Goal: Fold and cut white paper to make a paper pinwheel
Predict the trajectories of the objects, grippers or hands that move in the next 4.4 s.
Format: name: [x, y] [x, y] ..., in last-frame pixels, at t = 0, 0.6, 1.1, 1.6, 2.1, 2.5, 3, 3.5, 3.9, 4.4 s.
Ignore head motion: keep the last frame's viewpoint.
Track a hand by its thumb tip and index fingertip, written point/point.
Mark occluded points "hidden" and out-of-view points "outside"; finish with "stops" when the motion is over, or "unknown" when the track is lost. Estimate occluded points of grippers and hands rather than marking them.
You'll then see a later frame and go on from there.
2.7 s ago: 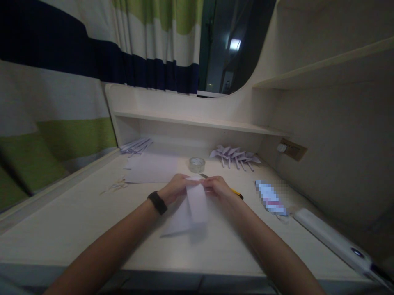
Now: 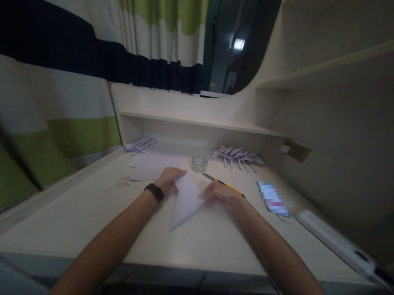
folded white paper sheet: [187, 199] [198, 203] [195, 213] [196, 211] [204, 205] [210, 199] [203, 209] [200, 212] [201, 204] [208, 206]
left hand: [190, 173]/[184, 177] [189, 187]/[189, 188] [196, 197]/[196, 197] [196, 196]/[195, 197] [193, 193]/[192, 195] [183, 185]/[183, 188] [196, 196]/[194, 197] [193, 194]/[192, 195] [192, 191]/[192, 193] [196, 193]/[190, 196]
right hand: [201, 198]/[203, 201] [211, 191]/[210, 190] [207, 197]/[205, 197] [205, 192]/[203, 193] [206, 189]/[209, 192] [213, 184]/[219, 188] [205, 194]/[206, 196] [209, 196]/[208, 198] [210, 185]/[207, 187] [206, 192]/[206, 193]

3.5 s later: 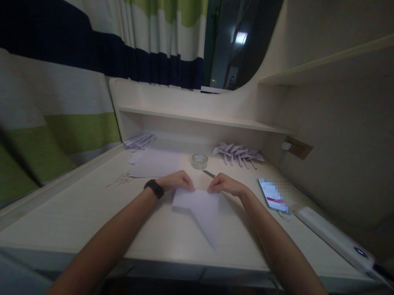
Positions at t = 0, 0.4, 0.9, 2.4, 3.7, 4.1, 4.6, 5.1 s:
folded white paper sheet: [201, 208] [201, 201] [208, 202] [198, 199] [203, 202] [196, 195] [201, 185] [205, 186]
left hand: [194, 191]/[193, 192] [193, 188]/[192, 190] [196, 190]/[191, 193] [188, 182]/[187, 185] [195, 190]/[194, 191] [191, 185]/[188, 188] [199, 181]/[197, 173] [195, 194]/[202, 178]
right hand: [210, 193]/[209, 194] [211, 182]/[208, 183] [206, 189]/[206, 190] [220, 189]/[217, 190] [206, 188]/[208, 189] [216, 179]/[215, 181] [205, 177]/[206, 176] [209, 176]/[209, 176]

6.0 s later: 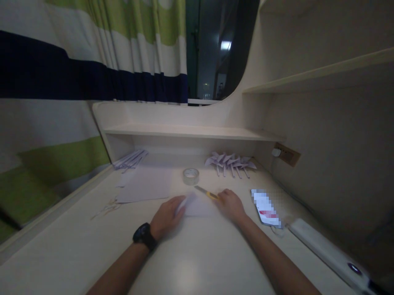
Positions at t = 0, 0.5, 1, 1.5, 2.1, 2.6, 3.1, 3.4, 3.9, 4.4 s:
folded white paper sheet: [196, 206] [192, 200] [194, 201] [182, 210] [174, 190] [191, 207] stops
yellow utility knife: [215, 197] [207, 198] [209, 208] [210, 215] [209, 215] [213, 227] [210, 232] [205, 237] [203, 241] [199, 243]
left hand: [183, 208]/[187, 199] [185, 213]/[185, 200] [187, 207]/[185, 201] [176, 203]/[179, 200] [168, 195]/[171, 191] [181, 218]/[190, 215] [188, 222]/[188, 202] [188, 221]/[188, 204] [187, 217]/[187, 206] [187, 216]/[188, 204]
right hand: [215, 200]/[219, 200] [220, 200]/[223, 201] [219, 201]/[223, 202] [218, 201]/[220, 199] [219, 201]/[220, 197] [219, 210]/[220, 208] [216, 213]/[217, 211] [212, 216]/[209, 212] [213, 220]/[210, 217] [205, 222]/[201, 216]

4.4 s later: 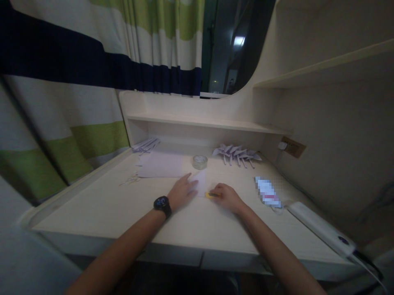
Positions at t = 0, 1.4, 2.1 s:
right hand: [212, 198]/[209, 194] [206, 198]/[205, 197] [204, 199]/[204, 199]

